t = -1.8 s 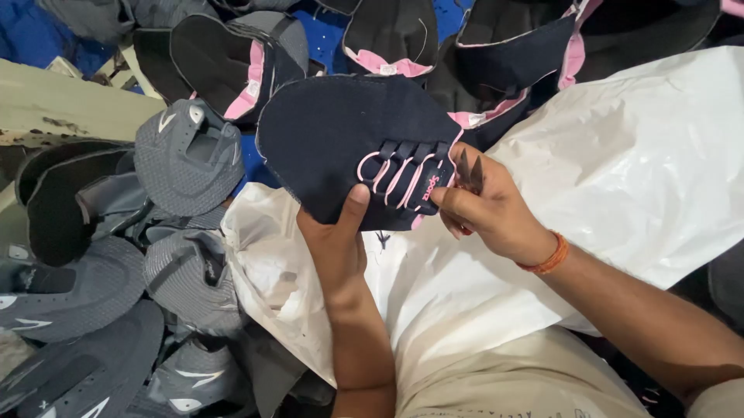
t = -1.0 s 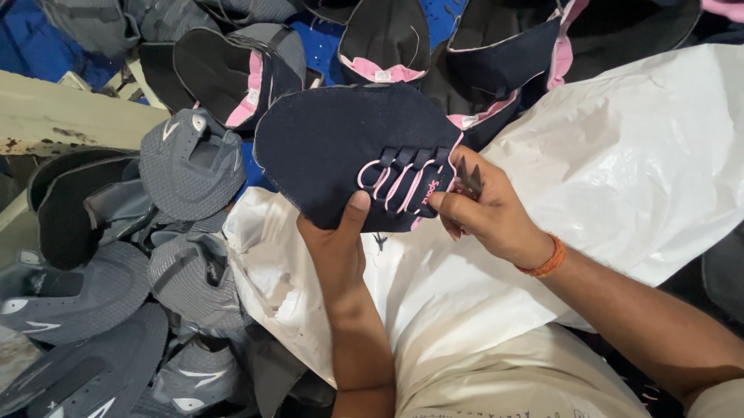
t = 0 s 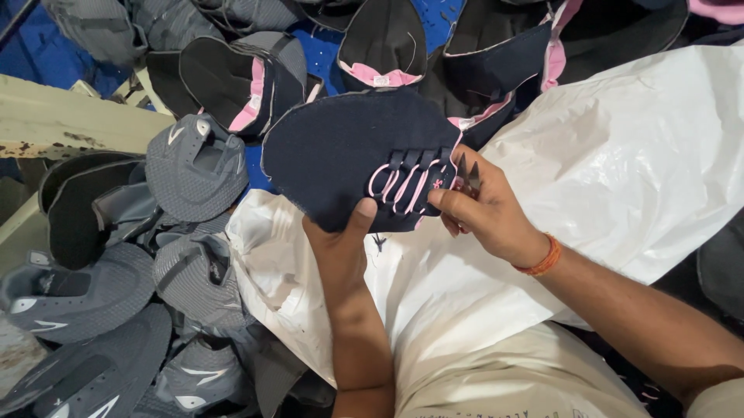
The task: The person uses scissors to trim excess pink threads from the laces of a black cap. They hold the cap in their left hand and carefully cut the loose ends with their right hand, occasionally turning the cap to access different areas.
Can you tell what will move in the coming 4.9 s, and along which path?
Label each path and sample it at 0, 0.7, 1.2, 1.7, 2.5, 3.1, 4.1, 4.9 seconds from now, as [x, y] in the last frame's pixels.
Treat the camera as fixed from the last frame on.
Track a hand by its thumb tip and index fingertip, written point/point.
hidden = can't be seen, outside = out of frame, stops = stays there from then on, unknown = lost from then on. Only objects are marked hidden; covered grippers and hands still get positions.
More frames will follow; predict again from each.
navy shoe upper with pink laces: [359, 160] [353, 160] [498, 41] hidden hidden hidden hidden hidden
navy shoe upper with pink laces: [381, 46] [381, 46] [381, 46] [381, 46] [393, 29] [416, 95] [442, 72] [438, 86]
red-handled thread snips: [467, 188] [462, 185] hidden hidden [480, 78] [515, 101] hidden hidden
left hand: [368, 204]/[350, 176] [327, 188]/[318, 166] [391, 78]/[377, 111] [397, 99]/[394, 84] [384, 135]/[357, 85] [385, 157]/[387, 134] [384, 149]/[372, 144] [407, 152]/[408, 157]
right hand: [433, 195]/[432, 178] [427, 194]/[436, 187] [445, 206]/[439, 193] [450, 119]/[444, 123] [452, 79]/[450, 74] [463, 121]/[478, 103] [461, 116]/[459, 97] [452, 137]/[451, 112]

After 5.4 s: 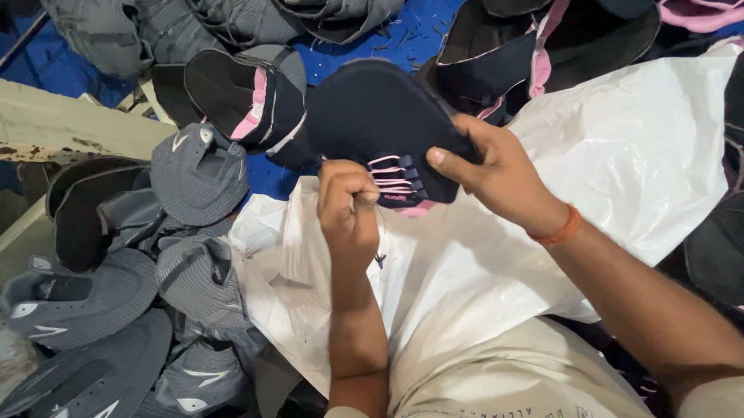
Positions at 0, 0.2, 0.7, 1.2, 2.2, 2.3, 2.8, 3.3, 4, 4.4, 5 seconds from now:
navy shoe upper with pink laces: [387, 134] [456, 160] [500, 178] [499, 177] [492, 188] [489, 193] [341, 134] [391, 147] [382, 129] [409, 133] [408, 129]
red-handled thread snips: hidden [529, 177] [544, 200] [526, 197] [526, 167] [518, 156] [437, 91] [463, 115] [502, 150] [511, 140] [507, 142]
left hand: [372, 181]/[371, 190] [440, 170]/[434, 177] [500, 181]/[492, 187] [496, 180]/[490, 186] [463, 184]/[445, 157] [465, 185]/[446, 162] [325, 170]/[317, 146] [383, 189]/[354, 158] [391, 179]/[360, 154] [418, 185]/[392, 156] [409, 176]/[383, 145]
right hand: [430, 154]/[428, 146] [495, 175]/[493, 180] [534, 220]/[555, 191] [521, 212]/[537, 191] [512, 182]/[536, 164] [505, 175]/[526, 156] [409, 126]/[412, 98] [450, 156]/[419, 127] [462, 158]/[463, 150] [475, 157]/[484, 145] [469, 158]/[480, 152]

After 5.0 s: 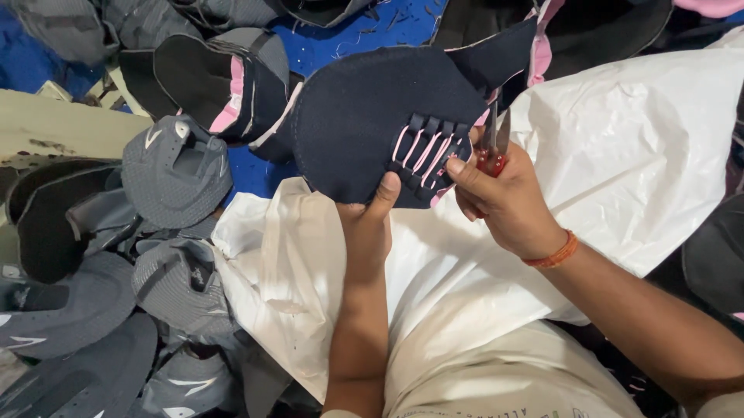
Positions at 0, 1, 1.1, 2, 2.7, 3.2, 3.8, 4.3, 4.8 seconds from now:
navy shoe upper with pink laces: [389, 128] [353, 126] [360, 130] [374, 139] [384, 141] [379, 131] [376, 126] [373, 126] [381, 131]
red-handled thread snips: [494, 144] [462, 173] [452, 182] [440, 186] [451, 191] [463, 198] [453, 185] [463, 184] [459, 179]
left hand: [392, 176]/[366, 141] [396, 182]/[370, 154] [399, 182]/[377, 156] [402, 195]/[391, 173] [404, 210]/[383, 160] [409, 196]/[383, 151] [413, 187]/[387, 143] [415, 184]/[376, 139] [422, 185]/[384, 140]
right hand: [453, 160]/[466, 153] [459, 197]/[472, 160] [450, 202]/[460, 172] [451, 206]/[450, 175] [457, 209]/[464, 186] [464, 223]/[476, 184] [447, 209]/[472, 176] [455, 204]/[472, 179] [452, 198]/[473, 183]

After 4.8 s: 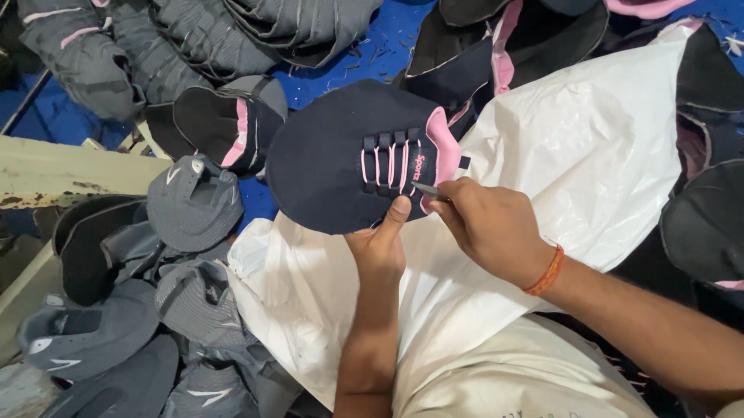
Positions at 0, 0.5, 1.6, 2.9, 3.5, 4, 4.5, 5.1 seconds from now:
navy shoe upper with pink laces: [363, 157] [361, 157] [318, 159] [385, 127] [392, 104] [388, 112] [382, 102] [381, 109]
red-handled thread snips: [434, 192] [438, 186] [431, 120] [444, 99] [448, 102] [437, 111] stops
left hand: [403, 200]/[367, 164] [403, 199]/[359, 163] [356, 200]/[306, 168] [350, 159]/[353, 167] [390, 158]/[371, 137] [407, 164]/[391, 139] [390, 158]/[397, 151] [381, 160]/[379, 162]
right hand: [430, 209]/[445, 193] [437, 202]/[449, 184] [439, 134]/[442, 122] [428, 119]/[428, 119] [425, 109]/[432, 116] [418, 118]/[424, 127] [414, 119]/[428, 131] [411, 124]/[426, 133]

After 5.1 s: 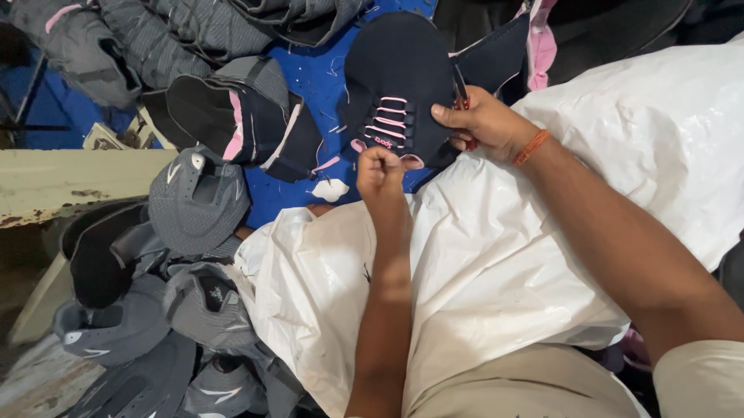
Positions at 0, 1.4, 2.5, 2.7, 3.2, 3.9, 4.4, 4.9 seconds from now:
navy shoe upper with pink laces: [398, 93] [356, 101] [356, 101] [355, 103] [353, 102] [348, 100] [347, 97] [368, 90]
red-handled thread snips: [462, 98] [415, 125] [413, 123] [411, 125] [411, 127] [411, 129] [416, 122] [442, 124]
left hand: [399, 153]/[396, 155] [405, 156]/[393, 125] [395, 148]/[389, 120] [389, 147]/[386, 120] [401, 152]/[398, 128] [386, 148]/[379, 126] [386, 147]/[378, 124] [396, 151]/[387, 146]
right hand: [433, 110]/[451, 119] [415, 140]/[428, 119] [416, 138]/[424, 126] [416, 139]/[425, 128] [412, 138]/[420, 124] [412, 143]/[421, 121] [412, 136]/[429, 114] [424, 119]/[437, 99]

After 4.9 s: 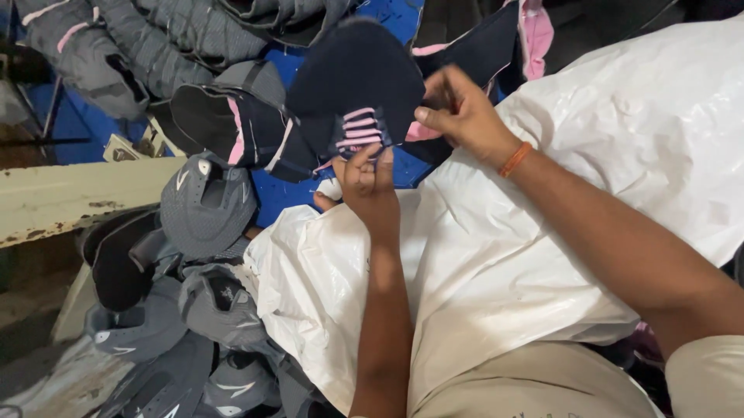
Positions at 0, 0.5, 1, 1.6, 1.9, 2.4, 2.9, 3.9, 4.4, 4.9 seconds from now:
navy shoe upper with pink laces: [356, 93] [388, 76] [392, 76] [376, 79] [384, 80] [386, 89] [384, 91] [389, 86] [407, 104] [407, 114]
red-handled thread snips: [433, 121] [460, 122] [460, 124] [449, 92] [439, 98] [418, 103] [398, 140] [461, 80] [466, 77] [458, 84]
left hand: [388, 152]/[379, 148] [393, 151]/[381, 141] [387, 141]/[389, 139] [380, 144]/[379, 141] [398, 143]/[381, 128] [392, 142]/[387, 143] [390, 144]/[384, 146] [377, 146]/[350, 131] [398, 159]/[362, 127] [376, 161]/[353, 136]
right hand: [415, 118]/[428, 96] [422, 117]/[433, 112] [423, 117]/[436, 115] [428, 88]/[443, 84] [418, 101]/[439, 95] [418, 120]/[433, 96] [416, 155]/[411, 135] [435, 93]/[451, 72] [438, 104]/[442, 67] [437, 104]/[439, 105]

